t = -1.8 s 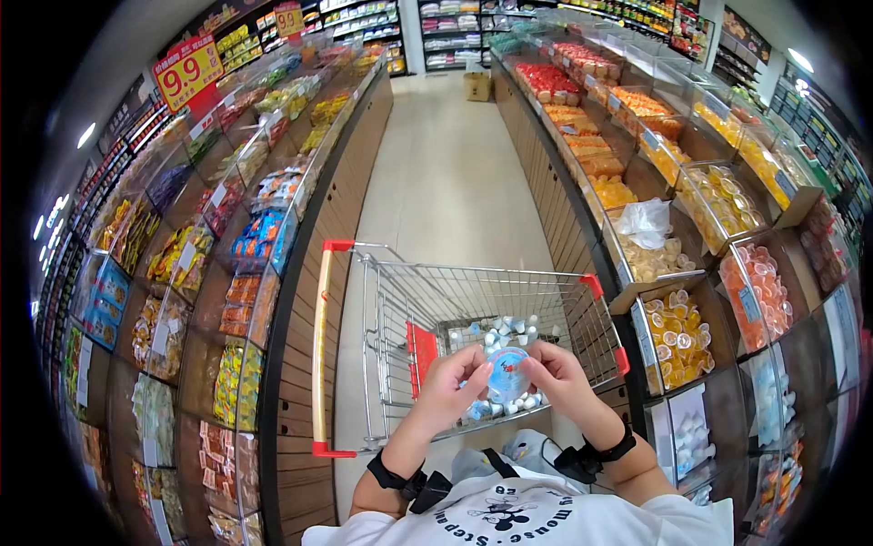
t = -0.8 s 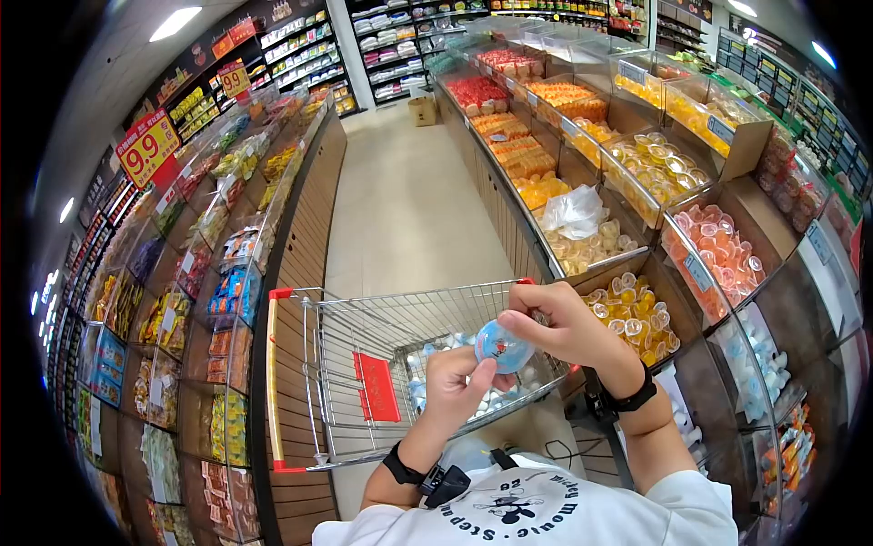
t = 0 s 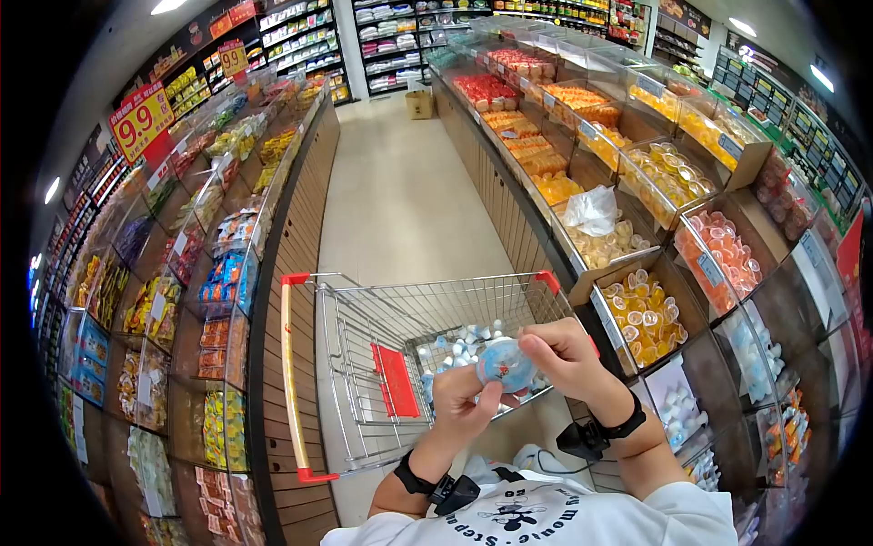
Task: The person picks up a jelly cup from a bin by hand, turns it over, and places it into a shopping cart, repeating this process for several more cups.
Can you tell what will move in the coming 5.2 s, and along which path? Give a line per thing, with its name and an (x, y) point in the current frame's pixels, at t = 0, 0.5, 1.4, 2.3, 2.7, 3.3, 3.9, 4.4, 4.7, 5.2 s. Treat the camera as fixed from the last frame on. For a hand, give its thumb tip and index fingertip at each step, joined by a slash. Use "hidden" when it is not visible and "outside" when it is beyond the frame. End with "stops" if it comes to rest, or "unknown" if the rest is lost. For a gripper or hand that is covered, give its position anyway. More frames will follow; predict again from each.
white jelly cup with blue lid: (506, 364) (535, 377) (706, 305) hidden hidden hidden hidden hidden hidden hidden
white jelly cup with blue lid: hidden hidden hidden hidden hidden hidden hidden (482, 348) (463, 341) (417, 406)
left hand: (497, 380)/(514, 376) (525, 394)/(541, 391) (702, 316)/(695, 331) (567, 364)/(560, 365) (450, 383)/(447, 388) (423, 417)/(420, 418) (459, 405)/(457, 407) (452, 393)/(449, 394) (442, 361)/(440, 359) (404, 399)/(399, 409)
right hand: (522, 344)/(528, 359) (553, 358)/(558, 374) (722, 286)/(714, 305) (668, 408)/(667, 417) (642, 360)/(647, 363) (504, 372)/(508, 373) (493, 363)/(486, 361) (488, 360)/(487, 358) (470, 340)/(474, 340) (424, 396)/(441, 401)

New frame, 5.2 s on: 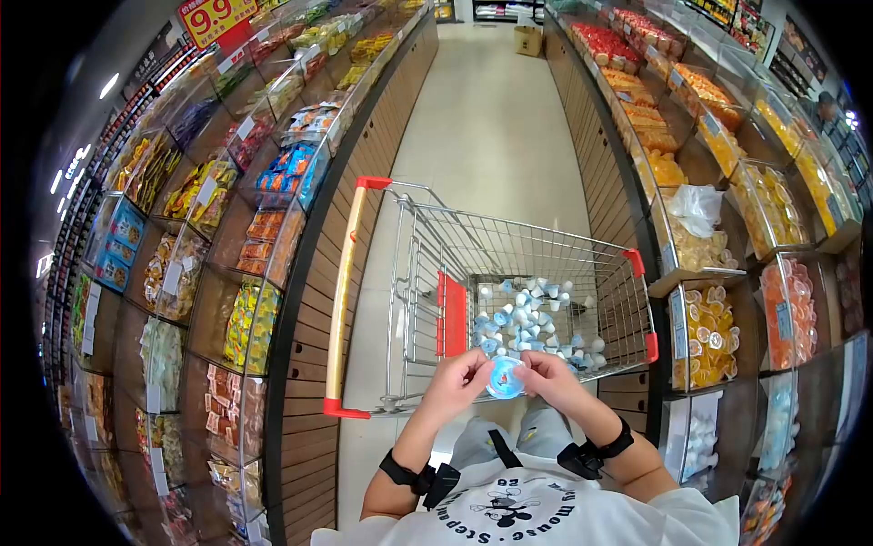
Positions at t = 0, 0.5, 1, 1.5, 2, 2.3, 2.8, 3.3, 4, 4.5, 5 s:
white jelly cup with blue lid: (503, 378) (566, 419) (695, 396) (733, 313) hidden hidden hidden hidden hidden hidden hidden
white jelly cup with blue lid: hidden hidden hidden hidden hidden hidden hidden (581, 331) (566, 271) (537, 355) (429, 485)
left hand: (491, 366)/(480, 376) (548, 423)/(533, 436) (679, 404)/(672, 415) (726, 312)/(724, 324) (687, 323)/(682, 328) (643, 315)/(640, 320) (509, 353)/(504, 355) (521, 351)/(517, 354) (547, 286)/(546, 289) (527, 344)/(515, 352) (403, 478)/(391, 489)
right hand: (516, 369)/(532, 379) (586, 413)/(591, 433) (717, 386)/(712, 406) (742, 309)/(734, 318) (696, 424)/(693, 429) (684, 433)/(681, 439) (672, 342)/(673, 350) (581, 331)/(585, 338) (574, 271)/(580, 278) (544, 349)/(560, 368) (443, 482)/(461, 504)

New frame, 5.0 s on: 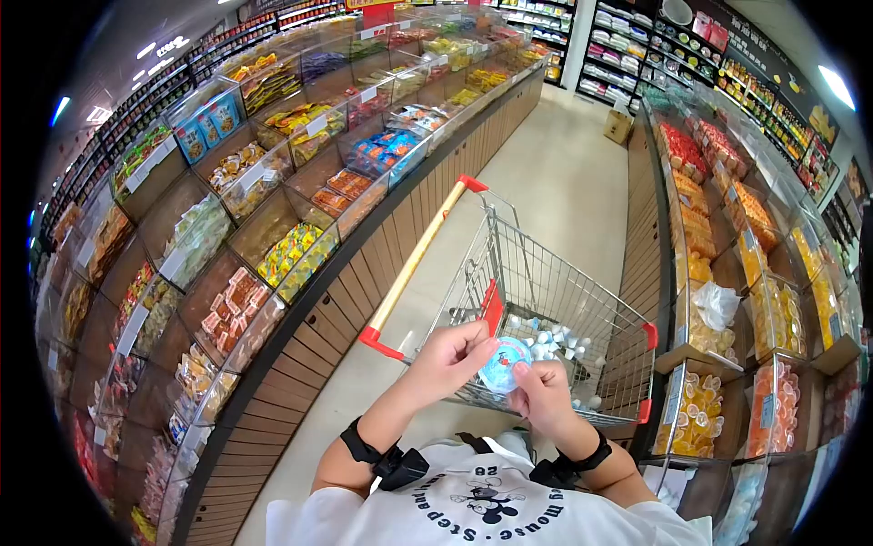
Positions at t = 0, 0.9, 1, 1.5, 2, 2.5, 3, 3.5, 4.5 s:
white jelly cup with blue lid: (505, 364) (457, 347) (454, 357) (573, 359) hidden hidden hidden hidden hidden
white jelly cup with blue lid: hidden hidden hidden hidden hidden hidden hidden (571, 344) (501, 315)
left hand: (494, 344)/(471, 360) (451, 369)/(459, 373) (452, 378)/(457, 380) (536, 377)/(534, 369) (485, 380)/(487, 382) (523, 371)/(521, 370) (541, 362)/(532, 362) (544, 357)/(539, 358) (495, 297)/(480, 310)
right hand: (516, 367)/(515, 402) (459, 316)/(458, 340) (458, 328)/(457, 351) (591, 348)/(579, 362) (674, 523)/(663, 526) (622, 388)/(623, 389) (580, 345)/(574, 355) (575, 346)/(573, 351) (515, 312)/(530, 337)

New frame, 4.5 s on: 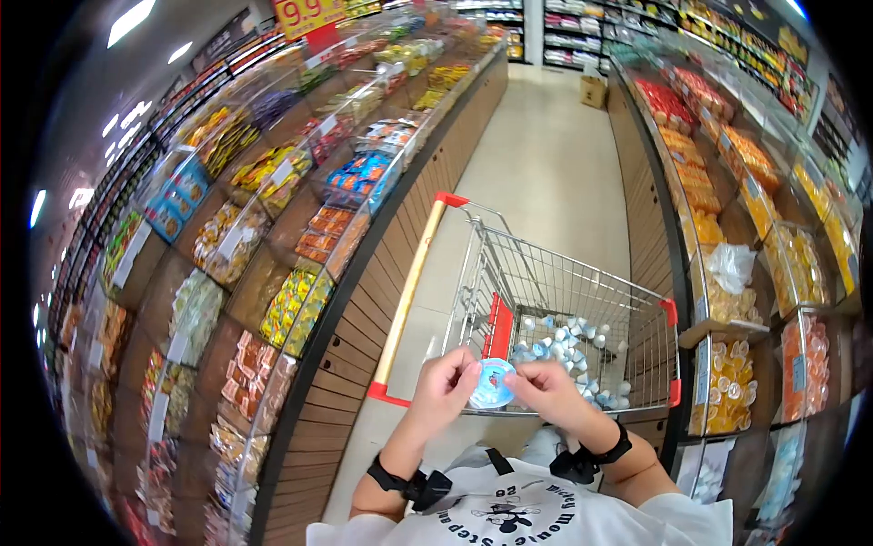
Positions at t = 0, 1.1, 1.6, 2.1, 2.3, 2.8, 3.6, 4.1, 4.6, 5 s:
white jelly cup with blue lid: (491, 384) (498, 418) (677, 418) hidden hidden hidden hidden hidden hidden hidden
white jelly cup with blue lid: (623, 346) (623, 346) (623, 346) (623, 346) (623, 346) (623, 346) (603, 351) (566, 344) (483, 432) (361, 492)
left hand: (480, 365)/(468, 380) (513, 394)/(490, 391) (594, 376)/(592, 381) (508, 371)/(508, 377) (528, 376)/(527, 375) (554, 396)/(554, 389) (555, 390)/(557, 385) (556, 351)/(553, 356) (474, 456)/(470, 470) (357, 524)/(372, 511)
right hand: (506, 379)/(527, 398) (510, 432)/(525, 459) (679, 425)/(667, 434) (716, 473)/(706, 480) (720, 431)/(718, 435) (634, 345)/(631, 352) (605, 347)/(609, 352) (578, 339)/(590, 346) (487, 422)/(512, 423) (326, 503)/(367, 495)

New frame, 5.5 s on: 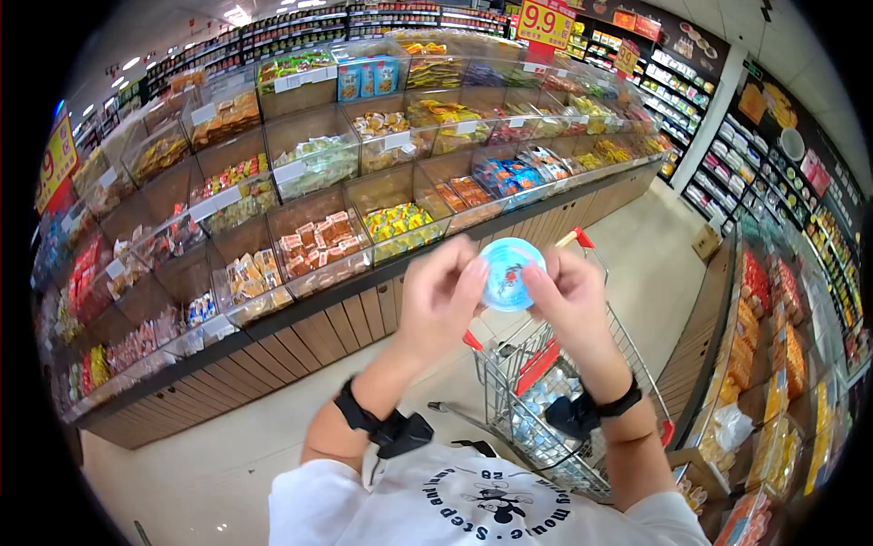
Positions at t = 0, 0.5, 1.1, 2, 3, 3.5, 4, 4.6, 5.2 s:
white jelly cup with blue lid: (510, 274) (568, 309) (630, 442) hidden hidden hidden hidden hidden hidden
white jelly cup with blue lid: hidden hidden hidden hidden (579, 423) (592, 400) (595, 367) (516, 377) (557, 340)
left hand: (486, 260)/(466, 288) (576, 280)/(533, 289) (589, 381)/(591, 378) (546, 402)/(543, 398) (548, 392)/(550, 387) (553, 397)/(554, 394) (590, 358)/(578, 363) (529, 347)/(497, 352) (542, 339)/(524, 349)
right hand: (521, 270)/(543, 297) (586, 314)/(576, 346) (639, 444)/(630, 448) (613, 440)/(611, 443) (580, 428)/(575, 433) (597, 403)/(593, 407) (603, 371)/(597, 388) (515, 393)/(522, 427) (577, 335)/(576, 360)

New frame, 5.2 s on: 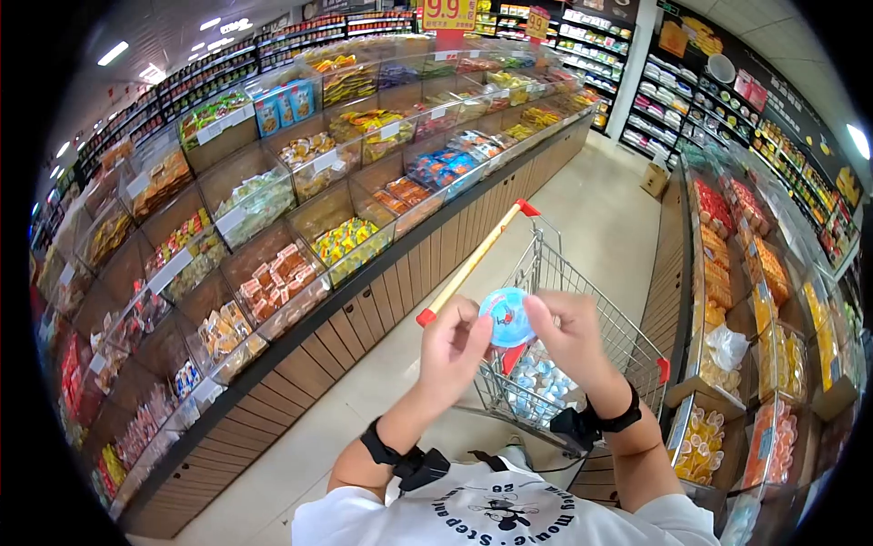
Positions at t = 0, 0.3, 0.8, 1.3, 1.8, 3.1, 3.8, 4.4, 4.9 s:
white jelly cup with blue lid: (507, 317) (524, 319) (557, 316) (671, 473) hidden hidden hidden hidden hidden
white jelly cup with blue lid: hidden hidden hidden hidden hidden (593, 343) (597, 310) (529, 315) (485, 324)
left hand: (492, 320)/(478, 333) (506, 332)/(492, 345) (540, 323)/(530, 336) (517, 403)/(514, 405) (551, 382)/(548, 384) (541, 374)/(543, 369) (581, 307)/(577, 312) (508, 315)/(492, 327) (461, 322)/(443, 335)
right hand: (525, 307)/(533, 330) (542, 295)/(545, 319) (577, 291)/(566, 322) (682, 476)/(670, 477) (670, 477)/(669, 476) (595, 346)/(595, 350) (608, 308)/(614, 321) (541, 299)/(553, 322) (497, 318)/(520, 329)

